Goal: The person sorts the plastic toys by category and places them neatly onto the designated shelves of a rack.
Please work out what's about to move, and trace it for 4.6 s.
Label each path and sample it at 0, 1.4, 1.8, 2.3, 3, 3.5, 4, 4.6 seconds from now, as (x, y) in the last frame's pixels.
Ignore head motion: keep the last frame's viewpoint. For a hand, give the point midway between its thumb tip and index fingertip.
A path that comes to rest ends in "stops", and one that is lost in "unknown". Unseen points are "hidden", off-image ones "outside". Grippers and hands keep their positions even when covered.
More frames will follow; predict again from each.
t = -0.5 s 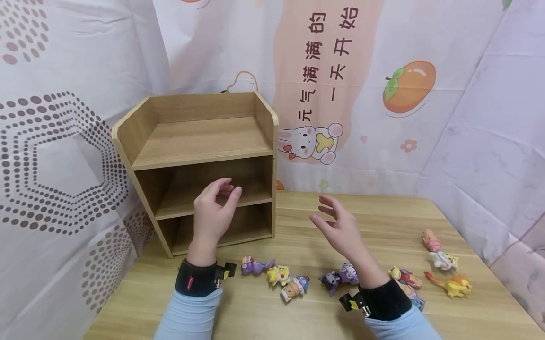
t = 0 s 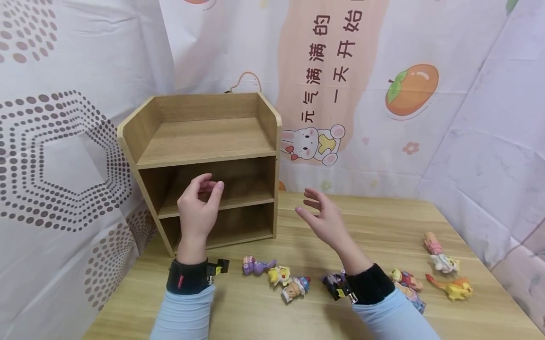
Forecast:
wooden three-tier rack: (212, 173) (212, 173) (212, 173) (212, 173) (211, 174) (213, 173) (219, 173) (234, 174)
left hand: (219, 180) (157, 175) (150, 177) (147, 182) (152, 188) (155, 187) (163, 190) (179, 187)
right hand: (306, 199) (279, 188) (278, 187) (278, 186) (275, 186) (277, 187) (283, 188) (297, 195)

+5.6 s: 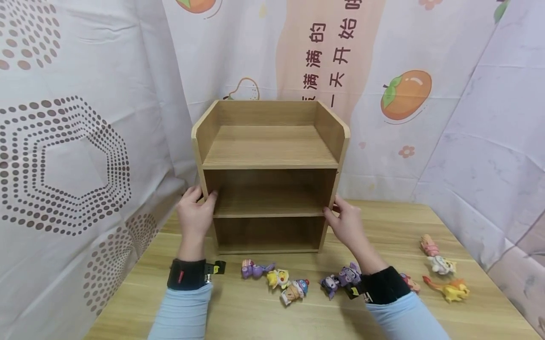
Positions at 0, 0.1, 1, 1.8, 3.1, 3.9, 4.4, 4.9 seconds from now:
wooden three-tier rack: (270, 178) (273, 179) (303, 181) (316, 182) (315, 175) stops
left hand: (215, 187) (219, 188) (244, 192) (254, 196) (256, 192) (256, 200) stops
right hand: (330, 203) (334, 204) (361, 207) (377, 212) (371, 205) (386, 202) (383, 203) (350, 217)

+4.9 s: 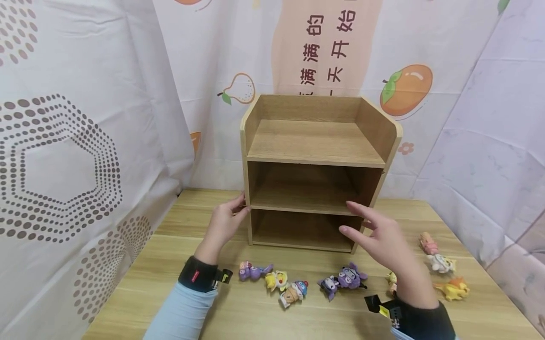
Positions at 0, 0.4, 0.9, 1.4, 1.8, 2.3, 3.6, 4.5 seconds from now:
right hand: (350, 218) (325, 227) (294, 240) (274, 256) (264, 262) (261, 270) (260, 279) (264, 270)

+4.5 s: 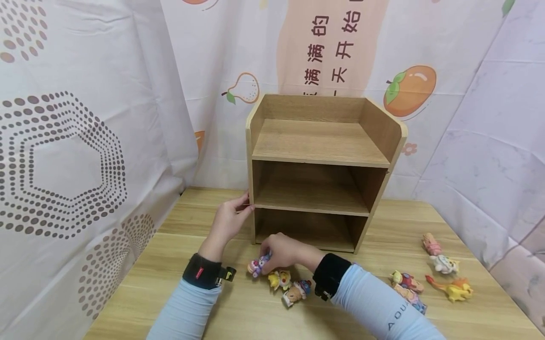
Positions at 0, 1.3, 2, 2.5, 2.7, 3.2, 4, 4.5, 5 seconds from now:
purple rabbit figurine with cake: (260, 264) (282, 239) (299, 220) (307, 205) (309, 201) (316, 187) (316, 151) (305, 140) (297, 135)
right hand: (267, 269) (285, 241) (305, 221) (315, 207) (318, 203) (326, 187) (327, 150) (312, 139) (303, 133)

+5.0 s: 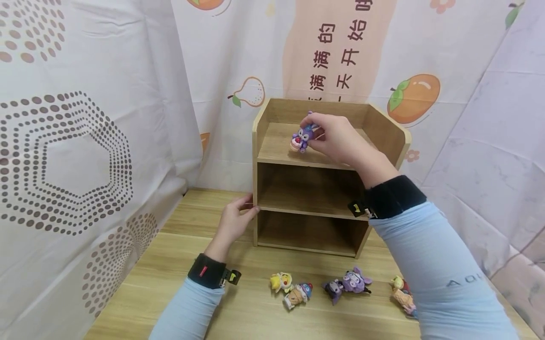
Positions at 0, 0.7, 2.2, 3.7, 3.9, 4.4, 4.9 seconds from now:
purple rabbit figurine with cake: (303, 139) (292, 139) (289, 138) stops
right hand: (309, 137) (296, 133) (297, 134) (293, 132) (294, 132) (307, 127) (329, 136)

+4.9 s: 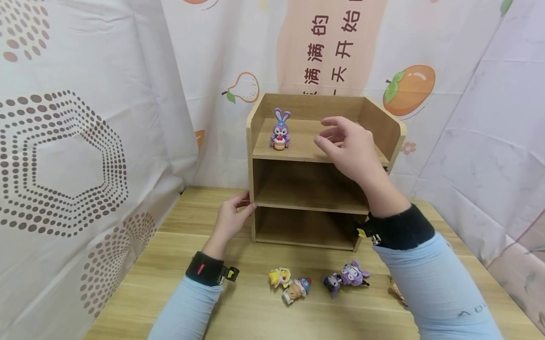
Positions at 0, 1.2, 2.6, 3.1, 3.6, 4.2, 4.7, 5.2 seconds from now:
small dark purple Kuromi figurine: (334, 282) (334, 282) (334, 282) (334, 282) (334, 282) (333, 283) (332, 281) (329, 272)
right hand: (323, 130) (338, 211) (332, 268) (335, 282) (336, 286) (336, 289) (332, 285) (331, 278)

